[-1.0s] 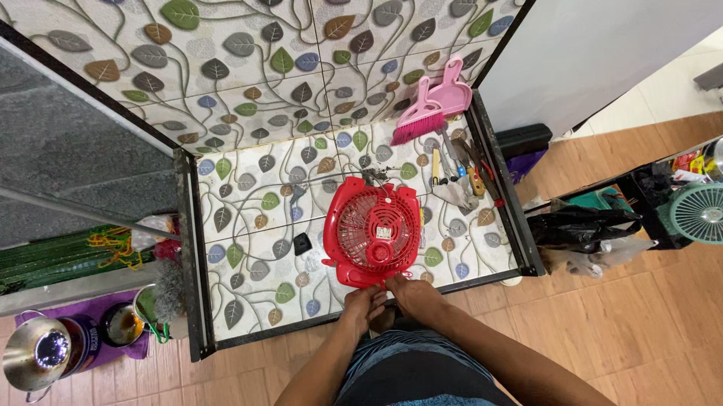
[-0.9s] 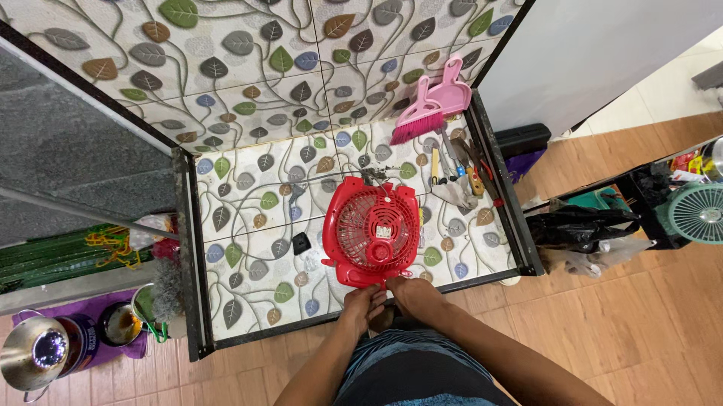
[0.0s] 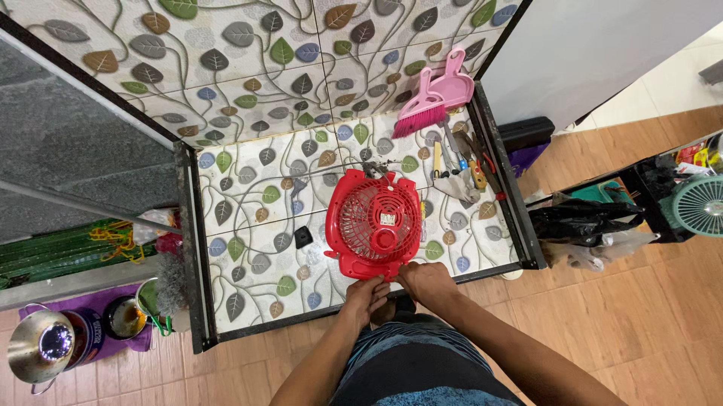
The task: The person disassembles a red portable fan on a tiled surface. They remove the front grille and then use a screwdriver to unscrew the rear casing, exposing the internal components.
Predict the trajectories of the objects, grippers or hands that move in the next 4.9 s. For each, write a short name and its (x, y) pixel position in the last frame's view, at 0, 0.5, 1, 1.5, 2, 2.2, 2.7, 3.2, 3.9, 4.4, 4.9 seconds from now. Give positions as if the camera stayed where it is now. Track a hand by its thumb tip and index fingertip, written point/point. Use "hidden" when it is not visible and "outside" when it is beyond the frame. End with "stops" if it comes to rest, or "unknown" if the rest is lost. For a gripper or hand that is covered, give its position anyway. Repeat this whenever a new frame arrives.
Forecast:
right hand: (399, 282)/(411, 277) (402, 280)/(409, 273) (406, 284)/(403, 270) (411, 286)/(410, 273) (403, 283)/(404, 266) (416, 286)/(407, 270) (404, 284)/(407, 278) (414, 288)/(408, 273) (407, 283)/(404, 265) (404, 284)/(404, 268) (395, 279)/(409, 275)

